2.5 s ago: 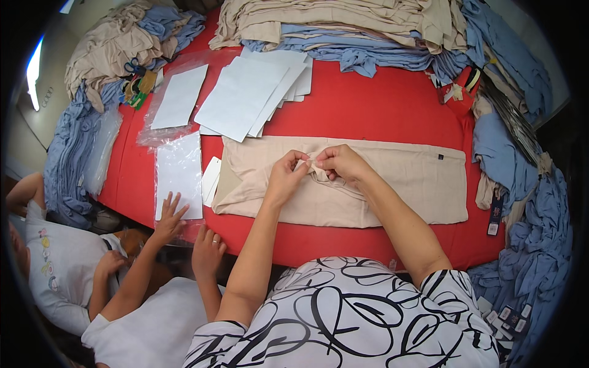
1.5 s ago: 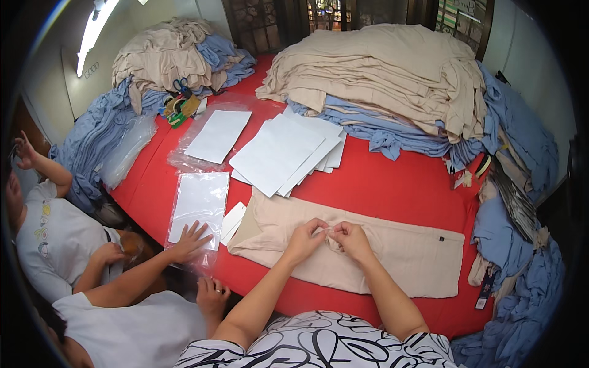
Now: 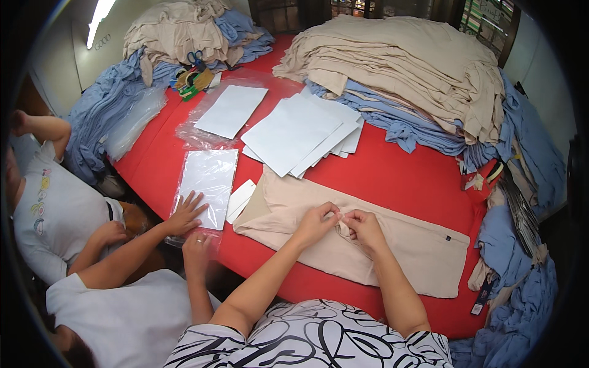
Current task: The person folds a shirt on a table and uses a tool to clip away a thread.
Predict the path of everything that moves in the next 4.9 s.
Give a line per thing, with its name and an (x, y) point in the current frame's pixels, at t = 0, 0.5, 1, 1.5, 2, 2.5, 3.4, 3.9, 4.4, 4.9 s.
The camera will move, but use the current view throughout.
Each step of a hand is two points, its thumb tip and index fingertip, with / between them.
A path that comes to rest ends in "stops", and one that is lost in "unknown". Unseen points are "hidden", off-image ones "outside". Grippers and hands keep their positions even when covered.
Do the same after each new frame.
beige shirt: (352, 236) (350, 236) (352, 237) (353, 238) (354, 238) (356, 239) (357, 239) (361, 241) stops

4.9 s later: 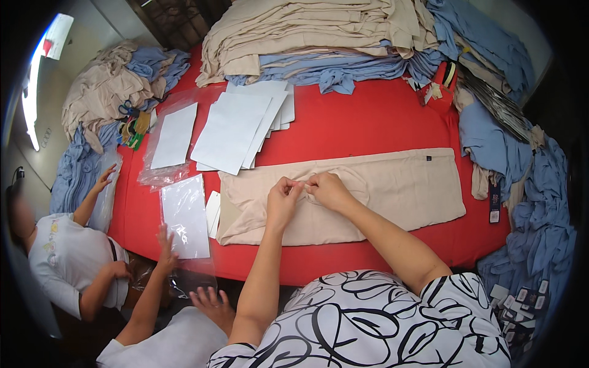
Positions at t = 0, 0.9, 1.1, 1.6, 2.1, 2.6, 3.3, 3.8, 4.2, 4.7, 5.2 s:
beige shirt: (341, 198) (337, 199) (337, 200) (341, 200) (350, 198) (336, 198) (305, 201) (272, 208) (345, 208) (360, 186) (362, 188)
left hand: (301, 184)/(298, 188) (304, 190)/(301, 189) (303, 194)/(299, 190) (267, 206)/(260, 190) (390, 207)/(393, 183) (383, 195)/(373, 169) (327, 181)/(317, 173) (229, 205)/(219, 203) (312, 239)/(278, 225) (324, 226)/(313, 223) (333, 227)/(332, 232)
right hand: (307, 188)/(311, 191) (309, 192)/(313, 194) (307, 190)/(311, 193) (332, 221)/(322, 209) (446, 191)/(457, 182) (416, 188)/(421, 180) (429, 171)/(422, 163) (396, 171)/(387, 162) (341, 175)/(339, 149) (396, 217)/(404, 217) (401, 216)/(407, 220)

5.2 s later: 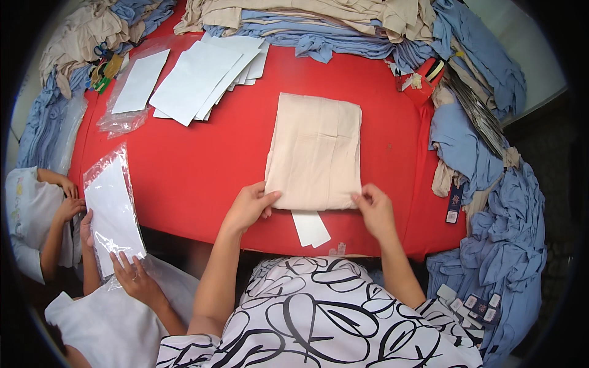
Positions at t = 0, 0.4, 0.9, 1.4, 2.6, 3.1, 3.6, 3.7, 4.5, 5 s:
beige shirt: (315, 154) (316, 140) (313, 158) (316, 169) (127, 146) (120, 147) (69, 183) stops
white folding sheet: hidden hidden hidden hidden hidden (226, 59) (246, 80) stops
left hand: (279, 190)/(278, 196) (271, 139)/(279, 142) (274, 192)/(258, 191) (254, 176)/(245, 144) (130, 114)/(120, 107) (144, 124)/(137, 114) (98, 149)/(110, 157) (69, 275)/(97, 307) (243, 322)/(236, 325) (24, 156)/(21, 194)
right hand: (353, 192)/(359, 197) (374, 152)/(373, 146) (340, 202)/(358, 190) (387, 182)/(383, 162) (147, 107)/(147, 104) (166, 65)/(162, 73) (466, 167)/(440, 166) (449, 167)/(423, 162) (490, 251)/(470, 249) (413, 179)/(391, 161)

